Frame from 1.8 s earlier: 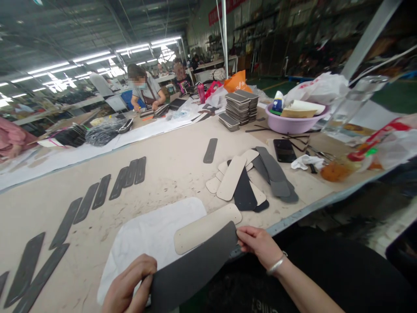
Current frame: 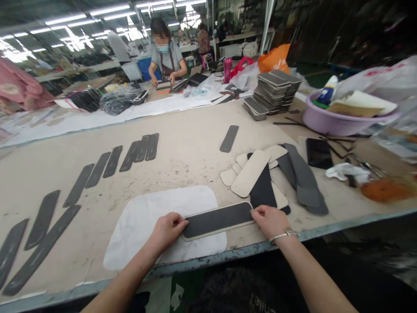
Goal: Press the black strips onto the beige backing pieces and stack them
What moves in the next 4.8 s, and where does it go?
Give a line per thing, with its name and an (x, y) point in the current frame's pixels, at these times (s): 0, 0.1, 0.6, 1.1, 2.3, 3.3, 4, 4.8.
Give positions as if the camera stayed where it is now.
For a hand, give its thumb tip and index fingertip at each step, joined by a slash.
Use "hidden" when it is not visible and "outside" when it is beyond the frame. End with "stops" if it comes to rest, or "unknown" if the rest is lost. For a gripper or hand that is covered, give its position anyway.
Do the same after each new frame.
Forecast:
left hand: (186, 221)/(181, 228) (186, 221)/(181, 228) (185, 223)/(182, 227) (182, 240)/(188, 232) (181, 240)/(186, 235) (182, 241)/(186, 239) (182, 240)/(186, 239) (197, 241)/(198, 222)
right hand: (254, 211)/(255, 218) (254, 211)/(255, 218) (251, 212)/(255, 218) (250, 213)/(254, 218) (252, 213)/(255, 219) (251, 214)/(256, 219) (198, 254)/(202, 217) (234, 236)/(239, 209)

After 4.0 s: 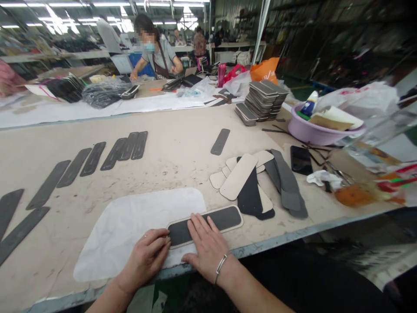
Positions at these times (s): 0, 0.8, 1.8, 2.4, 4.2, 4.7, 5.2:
black strip: (21, 233) (21, 233) (21, 233) (21, 233) outside outside hidden
beige backing piece: (238, 177) (238, 177) (238, 177) (240, 172) hidden (203, 230) (207, 228)
left hand: (166, 245)/(171, 245) (182, 247)/(184, 227) (178, 259)/(179, 228) (175, 257)/(177, 228) outside outside unknown
right hand: (183, 260)/(189, 221) (221, 240)/(227, 213) (235, 203)/(237, 188) (237, 192)/(235, 189) unknown

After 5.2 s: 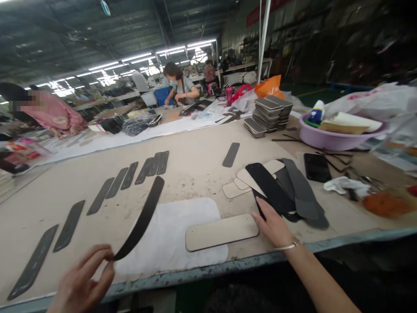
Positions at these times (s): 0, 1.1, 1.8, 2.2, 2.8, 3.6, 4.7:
right hand: (253, 216)/(255, 199) (254, 224)/(256, 225) stops

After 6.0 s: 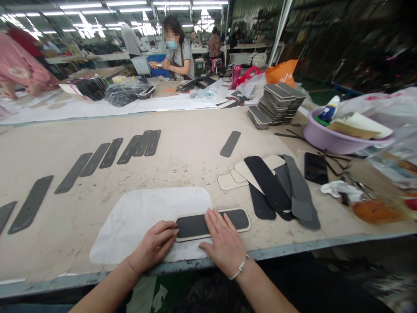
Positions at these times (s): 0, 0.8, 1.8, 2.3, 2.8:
left hand: (171, 238)/(178, 235) (238, 253)/(225, 216) (188, 244)/(189, 219) (188, 251)/(187, 221) (168, 237)/(167, 216)
right hand: (201, 245)/(205, 215) (232, 241)/(235, 213) (250, 214)/(254, 197) unknown

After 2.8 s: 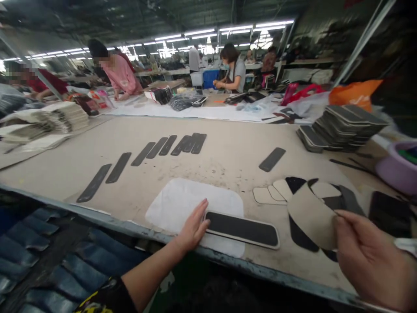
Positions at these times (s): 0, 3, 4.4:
black strip: (94, 183) hidden (246, 230)
beige backing piece: (311, 216) (260, 235) (243, 231)
right hand: (334, 227)/(328, 214) (301, 243)/(289, 227) (281, 241)/(283, 233)

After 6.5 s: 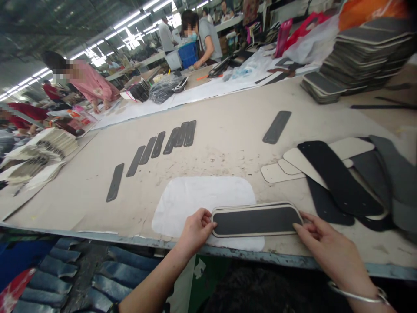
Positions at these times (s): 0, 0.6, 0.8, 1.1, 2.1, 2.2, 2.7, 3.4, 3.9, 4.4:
black strip: (256, 221) (252, 220) (252, 220) (251, 220) (256, 224) (258, 224) (252, 219) (257, 216) (251, 218) (245, 218)
beige backing piece: (256, 222) (254, 222) (253, 222) (254, 222) (257, 227) (259, 227) (254, 221) (261, 218) (252, 220) (245, 220)
left hand: (214, 223)/(212, 219) (214, 221)/(211, 212) (214, 222)/(212, 215) (214, 222)/(209, 216) (217, 223)/(212, 212) (217, 223)/(212, 212) (216, 219)/(212, 208) (216, 220)/(222, 214) (212, 220)/(215, 209) (307, 257)/(284, 211)
right hand: (297, 225)/(299, 215) (298, 223)/(300, 216) (298, 223)/(300, 217) (300, 224)/(302, 217) (300, 222)/(302, 218) (300, 222)/(302, 218) (298, 211)/(297, 205) (230, 246)/(231, 212) (275, 229)/(279, 202) (280, 231)/(277, 206)

